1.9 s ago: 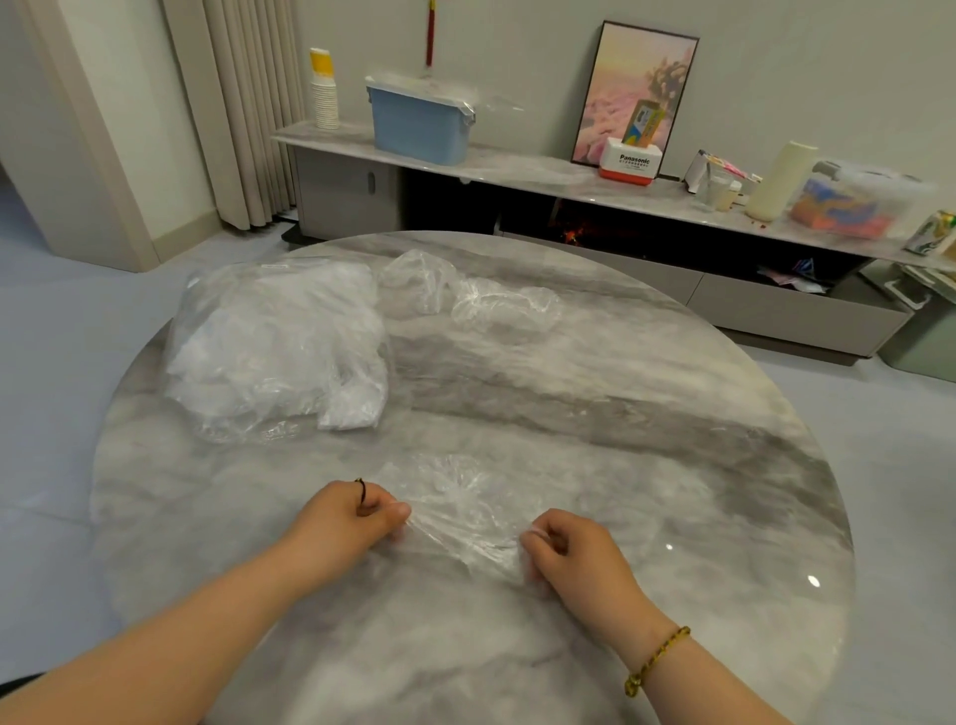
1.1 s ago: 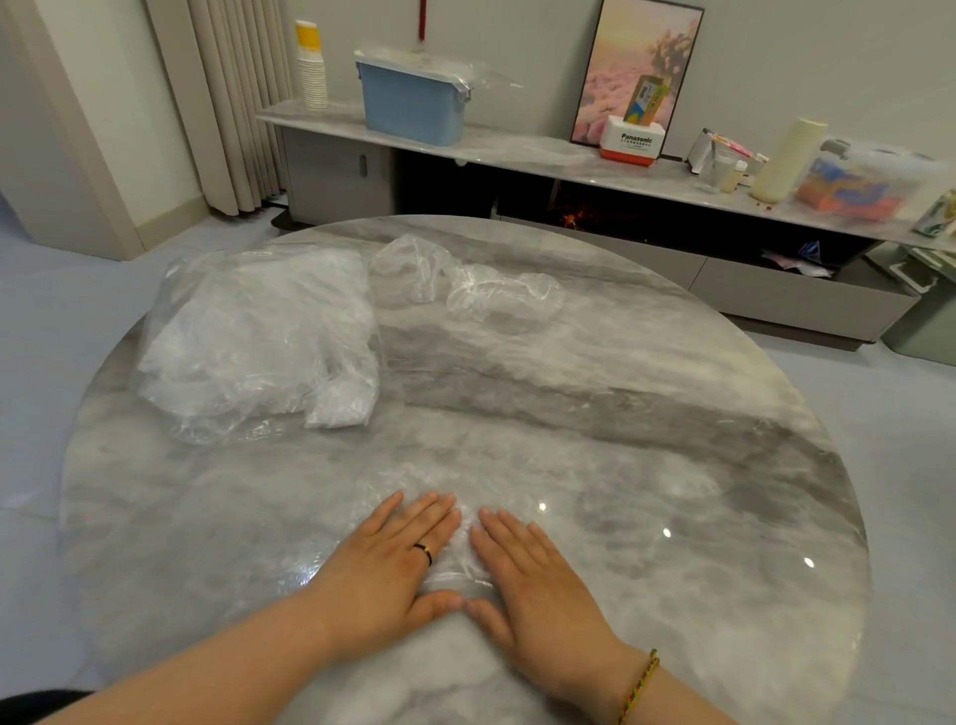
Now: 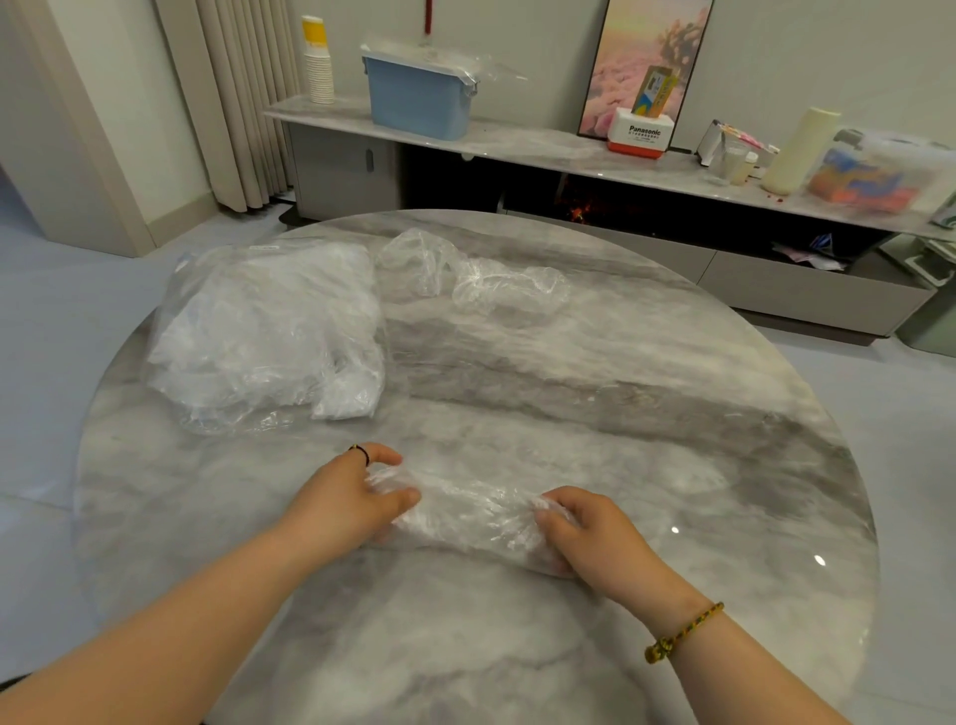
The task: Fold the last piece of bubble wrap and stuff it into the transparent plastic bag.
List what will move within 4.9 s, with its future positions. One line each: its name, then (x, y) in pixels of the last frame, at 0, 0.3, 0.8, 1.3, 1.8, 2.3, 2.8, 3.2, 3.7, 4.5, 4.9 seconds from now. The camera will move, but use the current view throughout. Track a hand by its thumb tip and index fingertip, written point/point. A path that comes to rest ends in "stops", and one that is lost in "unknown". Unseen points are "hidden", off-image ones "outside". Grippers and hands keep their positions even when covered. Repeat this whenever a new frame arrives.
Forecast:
clear plastic wrap piece: (471, 516) (491, 534) (486, 520) (490, 527) (506, 540) (496, 476) (504, 546) (464, 549) (442, 536) (324, 430) (204, 361)
left hand: (418, 482)/(410, 456) (481, 515)/(493, 502) (488, 545)/(481, 454) (515, 545)/(487, 457) (477, 535)/(464, 519) (504, 499)/(505, 488) (480, 546)/(511, 527) (471, 525)/(411, 559) (463, 509)/(419, 474) (173, 394)/(164, 361) (154, 431)/(142, 359)
right hand: (528, 502)/(526, 520) (513, 510)/(506, 523) (509, 503)/(504, 519) (497, 521)/(510, 485) (577, 499)/(585, 433) (505, 516)/(511, 501) (499, 546)/(482, 520) (474, 532)/(504, 581) (463, 562)/(453, 550) (357, 423)/(343, 422) (235, 352)/(218, 343)

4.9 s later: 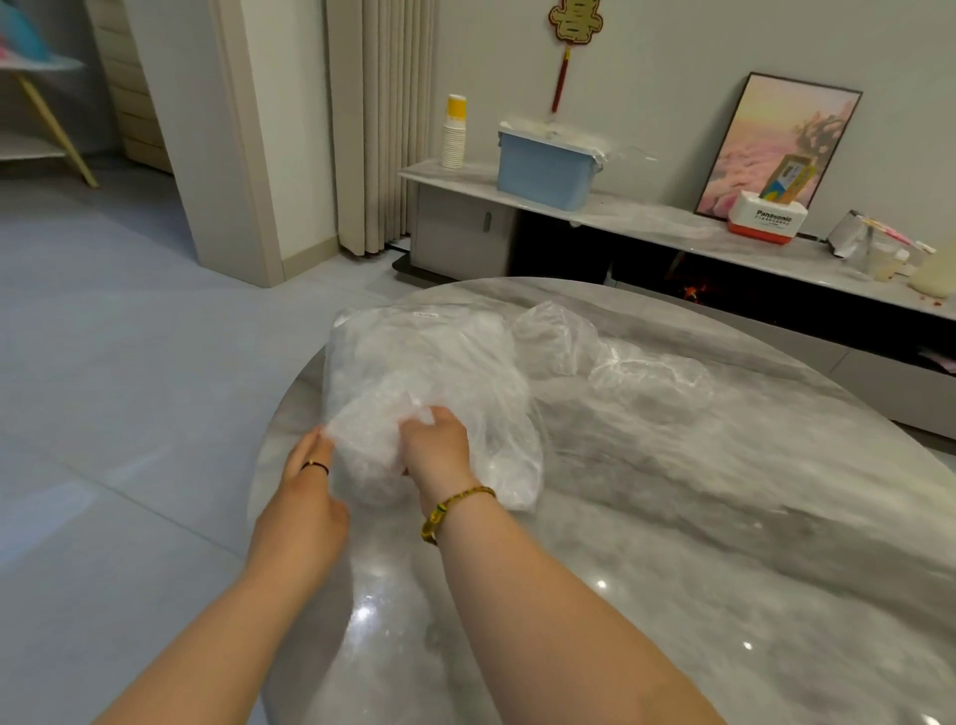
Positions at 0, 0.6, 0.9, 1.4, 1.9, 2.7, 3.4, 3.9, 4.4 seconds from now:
clear plastic wrap piece: (376, 431) (417, 381) hidden hidden hidden hidden hidden hidden hidden
clear plastic wrap piece: (650, 374) (650, 374) (650, 374) (650, 374) (639, 444) (617, 648) (630, 653) (624, 662) (656, 672)
left hand: (326, 498)/(323, 421) (332, 496)/(329, 421) (397, 484)/(388, 456) (506, 515)/(483, 514) (541, 519)/(529, 471) (572, 602)/(571, 640) outside/(609, 706) (589, 617)/(580, 591) (662, 660)/(647, 584)
right hand: (405, 424)/(392, 414) (421, 396)/(438, 381) (455, 429)/(445, 398) (673, 426)/(649, 403) (667, 498)/(652, 499) (712, 654)/(730, 671) outside/(665, 693) (715, 654)/(735, 657) (726, 649)/(732, 608)

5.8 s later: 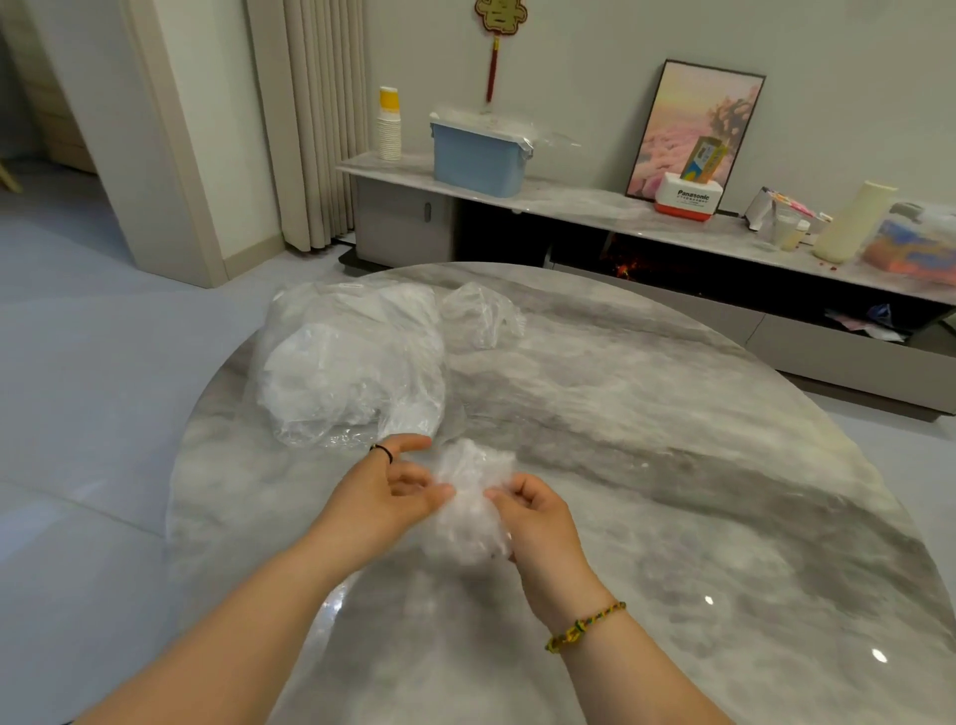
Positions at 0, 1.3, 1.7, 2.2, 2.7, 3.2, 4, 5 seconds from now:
clear plastic wrap piece: (471, 501) (363, 372) hidden hidden hidden hidden hidden hidden
clear plastic wrap piece: (482, 317) (482, 317) (482, 317) (482, 317) (482, 317) (484, 319) (557, 549) (515, 572)
left hand: (449, 481)/(437, 438) (334, 433)/(351, 428) (361, 489)/(358, 473) (352, 456)/(343, 459) (300, 467)/(320, 436) (336, 439)/(354, 438) (484, 499)/(462, 444) (476, 594)/(465, 614)
right hand: (479, 496)/(483, 499) (380, 386)/(384, 345) (376, 373)/(380, 349) (484, 331)/(472, 325) (496, 356)/(487, 348) (482, 348)/(481, 329) (593, 475)/(576, 471) (576, 584)/(579, 608)

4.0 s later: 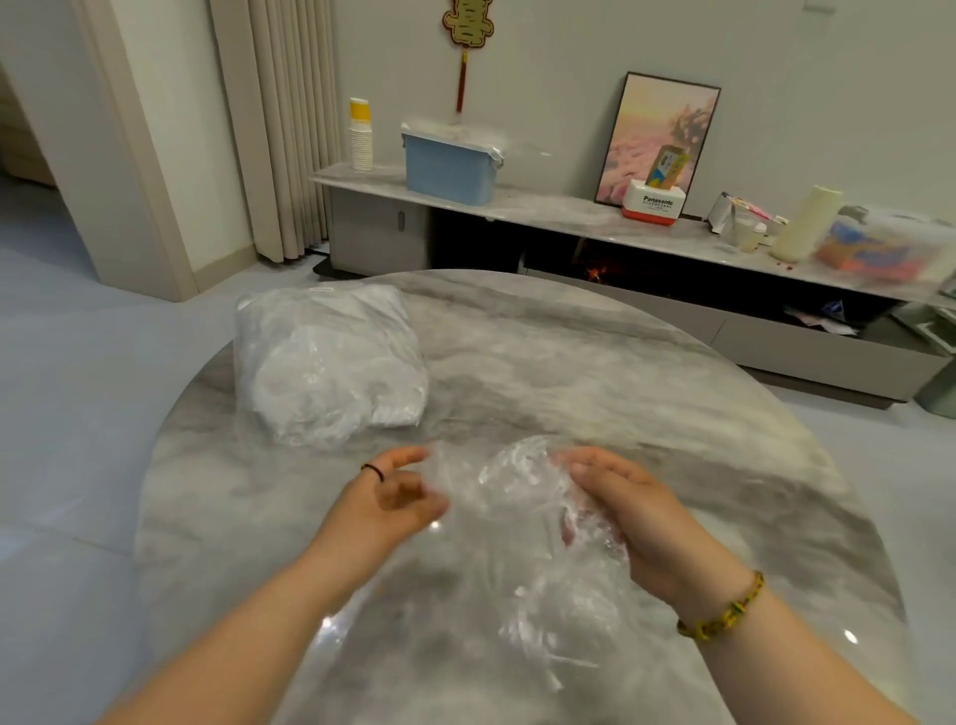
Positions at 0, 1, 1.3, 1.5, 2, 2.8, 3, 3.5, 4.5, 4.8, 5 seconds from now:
clear plastic wrap piece: (530, 546) (493, 572) (486, 584) (485, 585) (497, 580) (489, 629) (492, 608) (423, 469) hidden hidden hidden
stuffed transparent plastic bag: (330, 363) (330, 363) (330, 363) (330, 363) (330, 363) (330, 363) (330, 363) (330, 363) (334, 369) (351, 380) (337, 376)
left hand: (457, 499)/(435, 447) (452, 593)/(443, 614) (439, 549)/(426, 548) (440, 561)/(440, 530) (474, 575)/(481, 570) (474, 571)/(449, 546) (483, 559)/(463, 567) (323, 456)/(349, 450) (278, 483)/(273, 501) (282, 468)/(281, 488) (282, 454)/(278, 458)
right hand: (561, 471)/(543, 467) (550, 579)/(553, 601) (545, 586)/(555, 573) (533, 605)/(542, 587) (542, 584)/(524, 581) (514, 612)/(526, 607) (520, 581)/(525, 599) (418, 476)/(425, 468) (382, 357)/(376, 349) (395, 379)/(386, 367) (370, 392)/(375, 372)

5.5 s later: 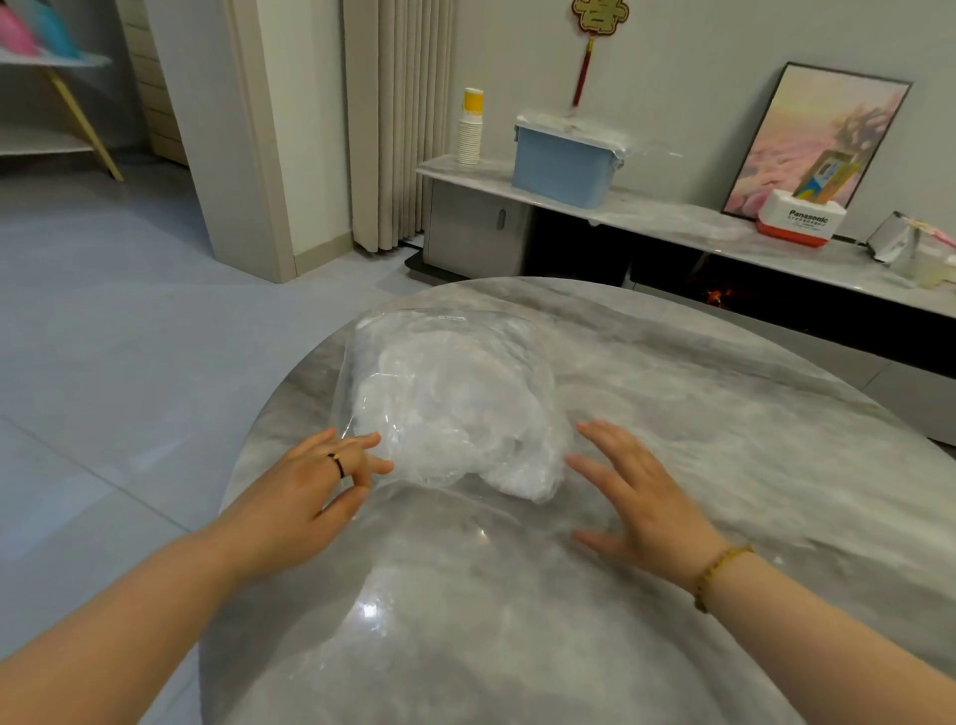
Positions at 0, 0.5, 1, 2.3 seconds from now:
stuffed transparent plastic bag: (451, 404) (441, 417) (438, 432) (465, 411)
left hand: (375, 491)/(387, 502) (338, 519)/(347, 415) (389, 569)/(393, 545) (343, 485)/(362, 479)
right hand: (563, 521)/(564, 456) (551, 461)/(530, 446) (554, 474)/(523, 473) (536, 446)/(547, 460)

